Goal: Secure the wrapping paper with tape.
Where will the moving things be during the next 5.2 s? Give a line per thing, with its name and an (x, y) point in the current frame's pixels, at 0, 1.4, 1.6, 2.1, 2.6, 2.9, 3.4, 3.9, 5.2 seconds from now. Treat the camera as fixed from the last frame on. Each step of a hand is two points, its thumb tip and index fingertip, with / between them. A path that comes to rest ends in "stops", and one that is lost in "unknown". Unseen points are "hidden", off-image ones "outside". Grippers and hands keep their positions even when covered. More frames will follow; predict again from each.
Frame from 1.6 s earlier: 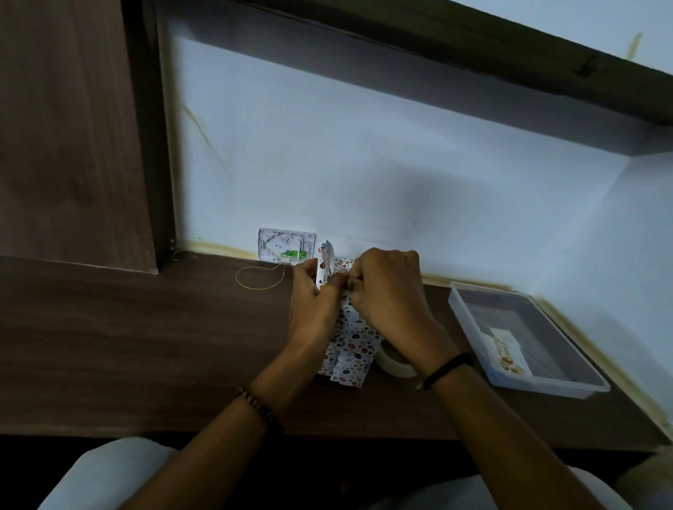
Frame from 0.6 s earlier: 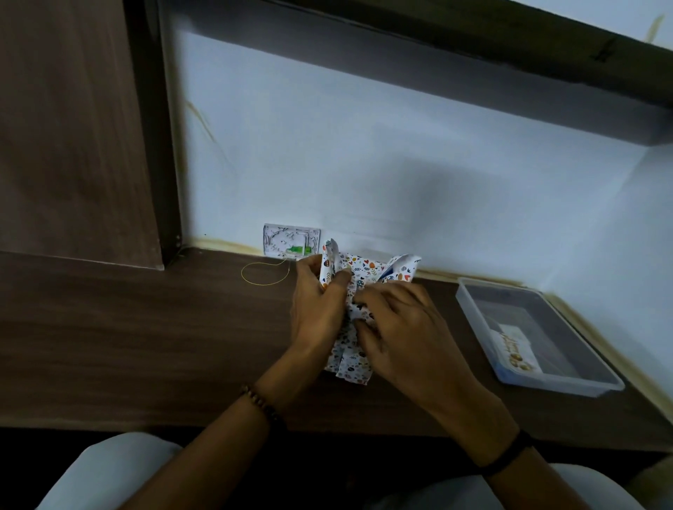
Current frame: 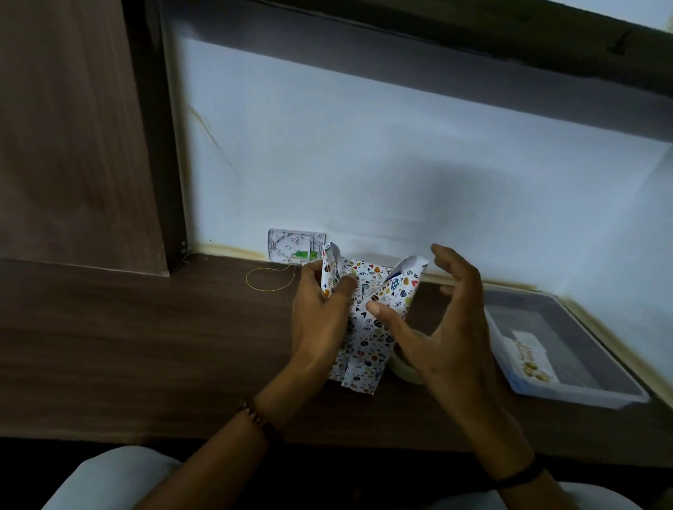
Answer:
left hand: (355, 271)/(331, 258) (365, 279)/(358, 252) (382, 270)/(340, 247) (381, 274)/(336, 246) (373, 279)/(353, 253) (372, 281)/(351, 253) (363, 284)/(353, 258) (355, 284)/(350, 241) (353, 273)/(346, 252)
right hand: (371, 309)/(435, 247) (383, 256)/(408, 257) (393, 267)/(417, 259) (391, 268)/(412, 259) (395, 277)/(404, 255) (390, 284)/(398, 252) (369, 279)/(388, 249) (359, 284)/(366, 254) (375, 293)/(368, 260)

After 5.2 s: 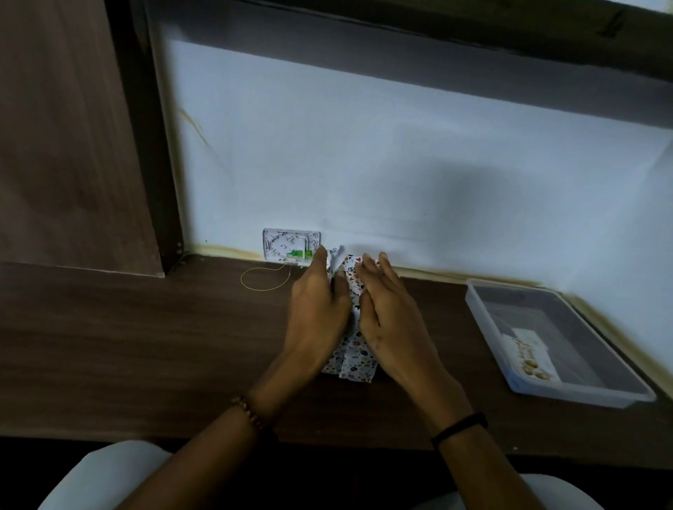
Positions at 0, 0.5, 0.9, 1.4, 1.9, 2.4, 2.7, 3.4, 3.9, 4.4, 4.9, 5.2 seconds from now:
roll of clear tape: (408, 355) (408, 355) (408, 355) (408, 355) (408, 355) (408, 355) (408, 355) (408, 355) (402, 346) (416, 343) (429, 351) (416, 352)
left hand: (339, 270)/(333, 249) (346, 278)/(339, 240) (356, 280)/(349, 244) (340, 279)/(340, 237) (352, 274)/(343, 235) (355, 274)/(349, 237) (353, 273)/(354, 241) (356, 280)/(357, 265) stops
right hand: (362, 290)/(356, 257) (362, 288)/(362, 251) (363, 286)/(374, 244) (376, 288)/(379, 249) (363, 284)/(371, 250) (356, 276)/(366, 262) (357, 280)/(372, 260) (424, 330)/(417, 318) (408, 343)/(406, 340) (436, 313)/(426, 314) (421, 337)/(432, 315) (418, 341)/(418, 312)

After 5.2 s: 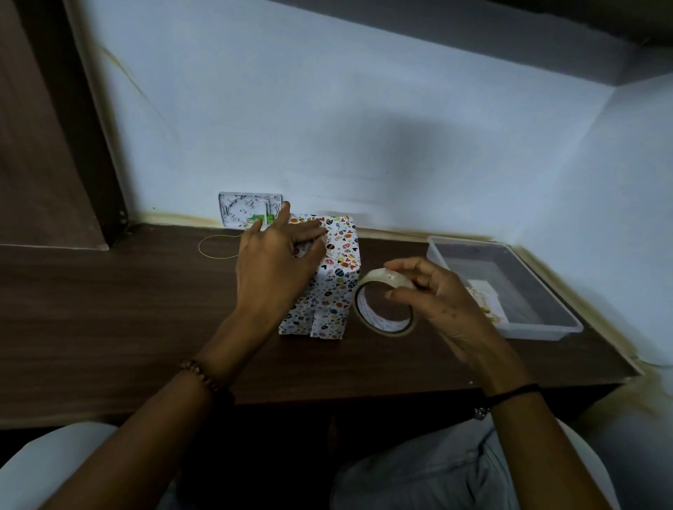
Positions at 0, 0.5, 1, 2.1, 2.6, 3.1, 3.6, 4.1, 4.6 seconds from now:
roll of clear tape: (386, 303) (382, 307) (381, 303) (385, 300) (389, 293) (390, 281) stops
small piece of clear tape: hidden hidden hidden hidden hidden hidden (403, 245) (351, 221) (323, 227)
left hand: (321, 237)/(323, 224) (321, 238)/(323, 226) (321, 236)/(322, 224) (322, 235)/(323, 223) (322, 236)/(325, 225) (323, 237)/(324, 225) (326, 236)/(322, 206) (320, 236)/(285, 201) (318, 235)/(290, 202)
right hand: (386, 296)/(385, 268) (374, 287)/(378, 277) (381, 283)/(387, 269) (393, 274)/(392, 273) (403, 266)/(404, 264) (418, 278)/(412, 251) (408, 244)/(406, 245) (353, 217)/(354, 212) (324, 228)/(321, 219)

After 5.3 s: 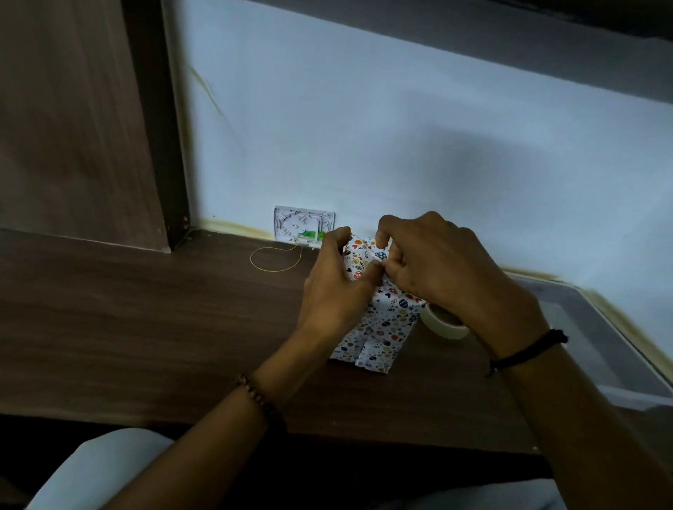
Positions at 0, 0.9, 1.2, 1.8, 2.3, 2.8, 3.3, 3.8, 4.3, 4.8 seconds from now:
box wrapped in patterned paper: (375, 302) (376, 301) (377, 302) (378, 302) (373, 302) (372, 304) (373, 304) (372, 303) (373, 303) (365, 281)
left hand: (382, 261)/(351, 226) (382, 261)/(346, 223) (381, 255)/(349, 223) (389, 254)/(350, 224) (360, 235)/(353, 235) (375, 243)/(359, 244) (368, 240)/(350, 235) (361, 240)/(350, 240) (331, 235)/(339, 267) (322, 235)/(344, 258)
right hand: (380, 261)/(374, 234) (399, 250)/(407, 242) (386, 255)/(411, 238) (391, 249)/(420, 229) (417, 238)/(415, 253) (391, 248)/(407, 256) (391, 248)/(406, 257) (396, 245)/(406, 259) (432, 263)/(404, 279) (402, 277)/(399, 246)

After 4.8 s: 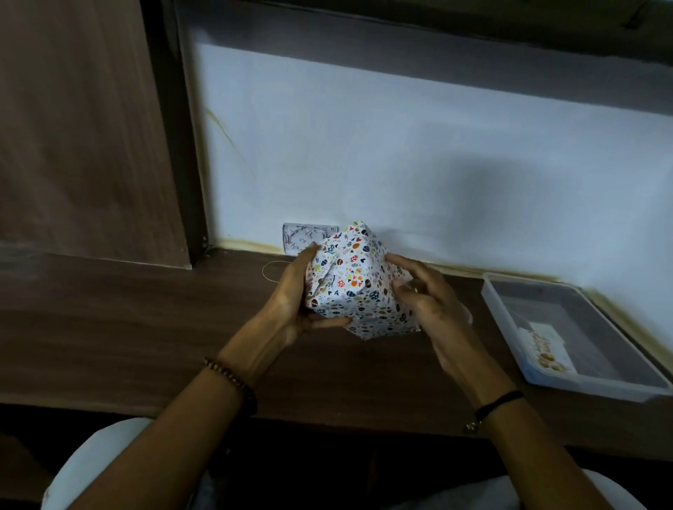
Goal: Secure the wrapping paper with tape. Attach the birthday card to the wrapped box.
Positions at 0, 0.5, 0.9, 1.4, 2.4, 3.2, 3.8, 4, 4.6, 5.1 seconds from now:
box wrapped in patterned paper: (361, 284) (369, 293) (365, 303) (364, 314) stops
birthday card with gold balloons: (546, 348) (546, 348) (546, 348) (546, 348) (546, 348) (546, 348) (544, 341) (538, 339) (542, 299) (426, 259)
left hand: (321, 246)/(342, 265) (318, 266)/(334, 280) (327, 258)/(333, 290) (345, 270)/(337, 283) (360, 295)/(360, 276) (472, 292)/(470, 279) (531, 334)/(530, 300) (532, 333)/(528, 296) (509, 301)/(503, 266) (411, 258)/(393, 247)
right hand: (392, 279)/(388, 252) (380, 289)/(415, 269) (373, 314)/(415, 261) (381, 314)/(411, 285) (365, 333)/(382, 280) (466, 323)/(460, 287) (534, 353)/(561, 347) (532, 355)/(553, 345) (553, 292)/(562, 285) (444, 243)/(443, 248)

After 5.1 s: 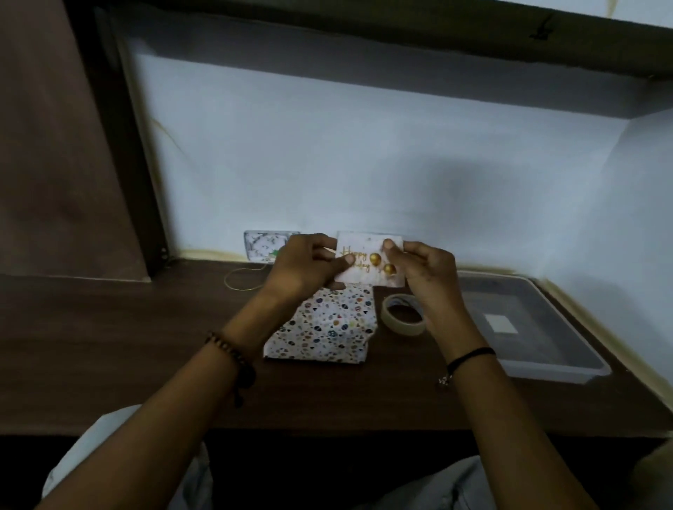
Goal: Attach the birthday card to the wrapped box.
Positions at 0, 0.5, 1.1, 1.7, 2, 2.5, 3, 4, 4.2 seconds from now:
roll of clear tape: (405, 314) (405, 314) (405, 314) (405, 314) (405, 314) (399, 309) (381, 246) stops
birthday card with gold balloons: (369, 260) (311, 287) (305, 290) (311, 292) stops
left hand: (353, 259)/(339, 250) (301, 281)/(292, 278) (282, 286)/(287, 276) (304, 282)/(307, 273) (362, 281)/(367, 266) (377, 278)/(387, 262) (384, 246)/(376, 248) (404, 273)/(395, 247) (402, 274)/(397, 249)
right hand: (385, 243)/(386, 248) (341, 276)/(349, 271) (334, 295)/(340, 289) (344, 289)/(347, 285) (404, 299)/(397, 285) (396, 321)/(399, 319) (374, 273)/(376, 262) (409, 242)/(410, 236) (407, 245)/(411, 243)

